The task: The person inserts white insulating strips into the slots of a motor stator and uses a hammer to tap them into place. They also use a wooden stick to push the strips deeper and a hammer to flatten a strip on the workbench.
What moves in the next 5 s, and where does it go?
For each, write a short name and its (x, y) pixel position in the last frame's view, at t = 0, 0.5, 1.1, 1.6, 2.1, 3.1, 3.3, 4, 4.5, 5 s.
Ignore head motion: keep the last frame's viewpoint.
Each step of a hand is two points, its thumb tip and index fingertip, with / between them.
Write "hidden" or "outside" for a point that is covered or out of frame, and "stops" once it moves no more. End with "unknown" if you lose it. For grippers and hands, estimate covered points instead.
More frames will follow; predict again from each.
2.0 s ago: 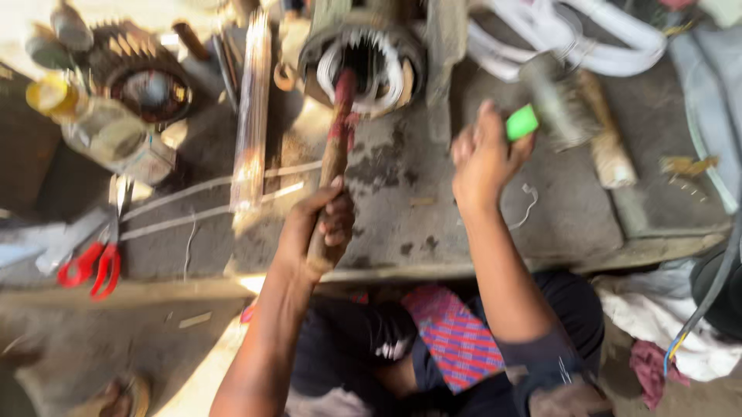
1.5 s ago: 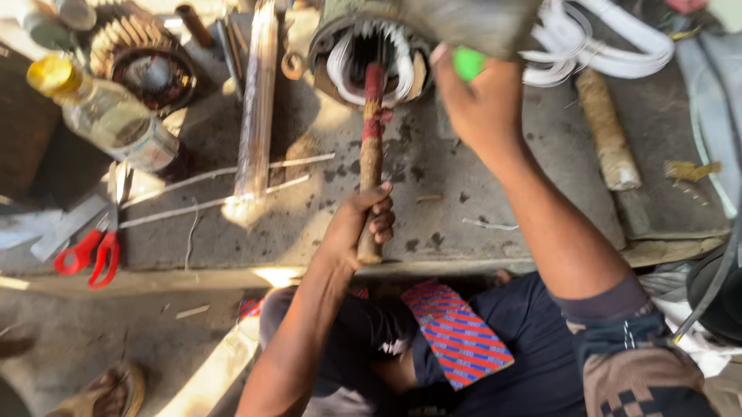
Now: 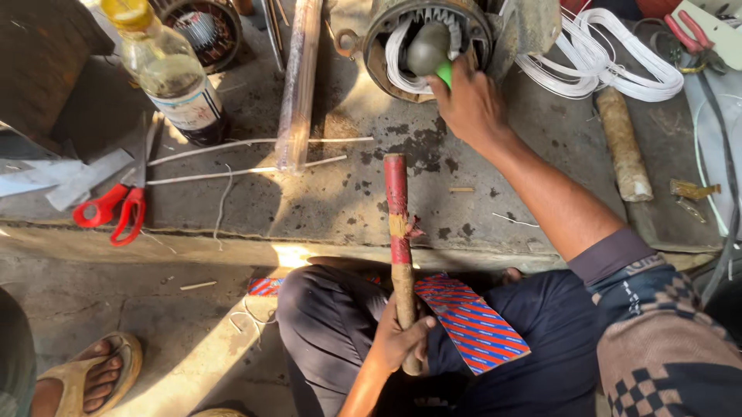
small hammer with green handle: (432, 56) (463, 60) (442, 72) (456, 68) (442, 69) (534, 131) (534, 131) (534, 131) (542, 142) (571, 145)
wooden stick with red tape: (402, 262) (389, 269) (386, 267) (327, 263) (332, 260) (335, 250) (341, 250) (365, 234) (505, 166) (572, 166)
left hand: (430, 323)/(417, 307) (426, 319)/(411, 307) (423, 319)/(408, 298) (367, 296)/(368, 295) (365, 295)/(366, 292) (371, 288)/(368, 288) (377, 286)/(369, 286) (408, 287)/(386, 274) (546, 230)/(493, 190) (545, 191)/(523, 173)
right hand: (431, 85)/(449, 87) (435, 75)/(429, 81) (425, 74)/(427, 99) (441, 75)/(412, 98) (418, 70)/(396, 98) (431, 95)/(440, 96) (384, 44)/(389, 55) (444, 95)/(462, 79) (534, 154)/(533, 155) (551, 177)/(580, 159)

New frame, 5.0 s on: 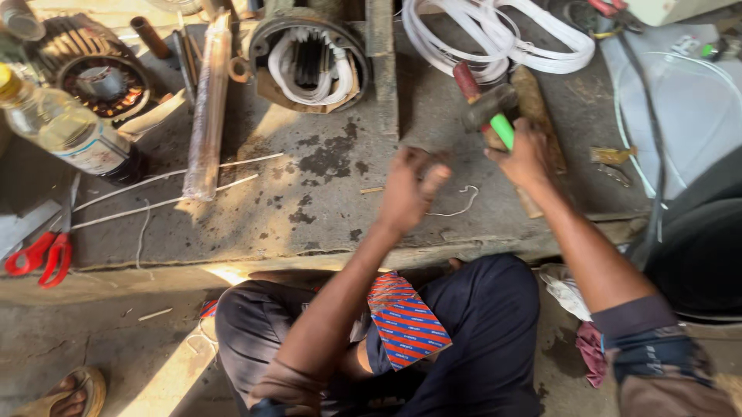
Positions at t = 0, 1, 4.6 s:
small hammer with green handle: (493, 115) (404, 156) hidden
left hand: (446, 174)/(433, 156) (273, 46)/(247, 26) (206, 25)/(208, 12)
right hand: (485, 151)/(512, 127) (409, 184)/(413, 145) outside

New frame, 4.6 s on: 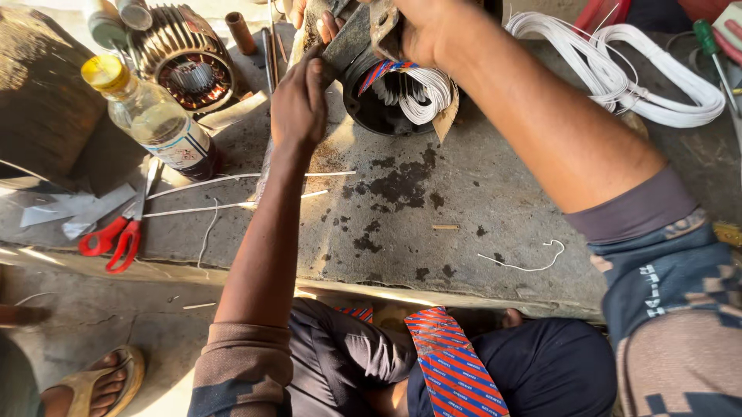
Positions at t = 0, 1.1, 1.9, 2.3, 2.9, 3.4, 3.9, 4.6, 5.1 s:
motor stator with white coils: (397, 72) (420, 71) (440, 85) stops
red and blue striped card: (454, 365) (454, 365) (454, 365) (418, 376) (438, 362) (428, 363) (426, 351) stops
brown cardboard strip with striped back: hidden hidden hidden hidden hidden hidden outside (454, 223) (405, 172)
right hand: outside (422, 113)/(492, 74) (406, 323)/(404, 261) (399, 409)/(402, 342) outside/(404, 358) outside/(416, 376) (325, 373)/(324, 331) (484, 180)/(489, 185) (457, 148)/(457, 161)

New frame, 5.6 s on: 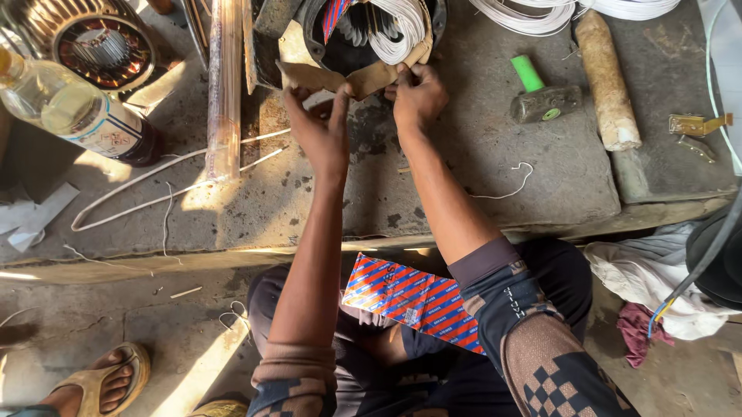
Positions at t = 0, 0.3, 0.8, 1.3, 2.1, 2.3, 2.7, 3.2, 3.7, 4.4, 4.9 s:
motor stator with white coils: (365, 32) (365, 32) (365, 32) (365, 32) (365, 32) (365, 32) (365, 32) (365, 32) (365, 32) (371, 8) (370, 9)
brown cardboard strip with striped back: (351, 81) (359, 68) (362, 63) (366, 62) (366, 61) (363, 59) (364, 56) (372, 67) (369, 59) (369, 48) (366, 50)
left hand: (346, 91)/(302, 75) (337, 66)/(305, 42) (333, 59)/(323, 32) (353, 41)/outside (348, 32)/(281, 2) (347, 33)/(284, 4) (347, 39)/(287, 12) (368, 77)/(301, 15) (365, 69)/(292, 13) (353, 59)/(295, 6) (343, 52)/(293, 4)
right hand: (400, 64)/(400, 67) (403, 65)/(402, 63) (403, 68)/(405, 67) (402, 68)/(407, 60) (401, 71)/(406, 69) (393, 66)/(397, 58) (390, 59)/(391, 62) (393, 66)/(391, 69) (398, 64)/(394, 66) (391, 47)/(447, 25) (393, 38)/(436, 29)

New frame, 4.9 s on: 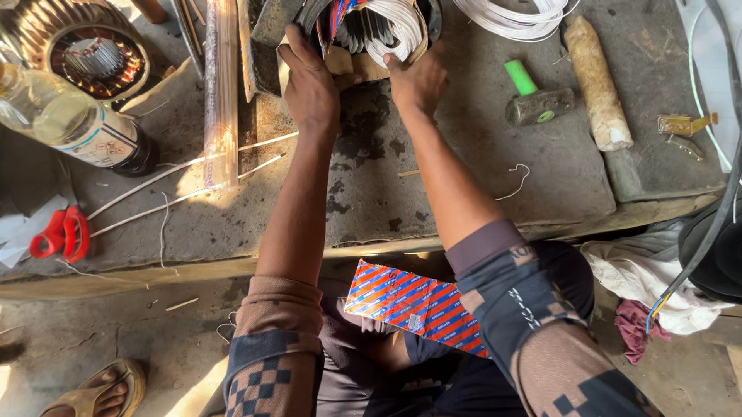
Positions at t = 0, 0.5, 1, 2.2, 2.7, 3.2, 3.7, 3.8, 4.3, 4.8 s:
brown cardboard strip with striped back: (362, 65) (347, 89) stops
long white insulating strip: hidden hidden hidden outside outside outside outside outside outside (192, 352)
left hand: (339, 67)/(290, 22) (351, 164)/(304, 152) (305, 204)/(287, 205) outside outside outside outside outside outside outside
right hand: (388, 53)/(430, 43) (379, 93)/(382, 74) (384, 60)/(385, 33) outside outside (235, 388)/(241, 355) outside outside outside outside

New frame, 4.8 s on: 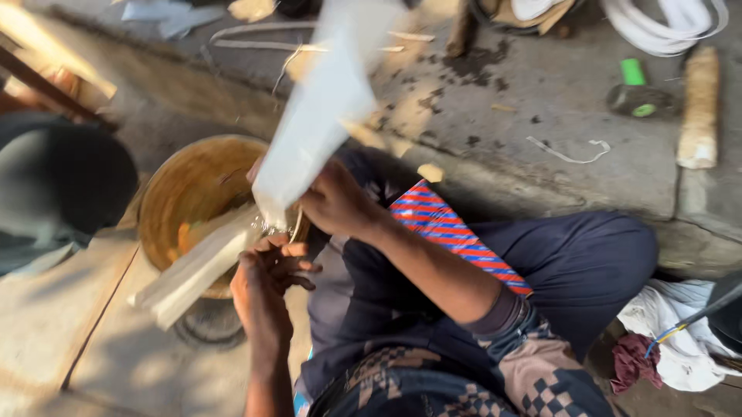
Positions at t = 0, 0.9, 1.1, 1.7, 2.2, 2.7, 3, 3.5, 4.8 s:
long white insulating strip: (319, 110) (512, 319) (516, 287) (511, 167) (493, 142) (488, 114) (495, 94) (502, 55) (500, 64)
white insulating strip: (197, 272) (197, 272) (197, 272) (197, 272) (197, 272) (197, 272) (197, 272) (197, 272) (310, 213)
left hand: (238, 256)/(282, 241) (366, 224)/(397, 252) (414, 203)/(435, 243) (487, 166)/(524, 190) (464, 163)/(518, 178) (470, 172)/(498, 191) (463, 176)/(501, 204) (453, 169)/(520, 201) (520, 195)/(528, 199)
right hand: (280, 180)/(262, 173) (309, 176)/(297, 209) (346, 157)/(335, 163) (515, 50)/(528, 11) (498, 31)/outside (474, 60)/(524, 12) (481, 146)/(499, 143) (491, 91)/(500, 95) (285, 201)/(274, 180)

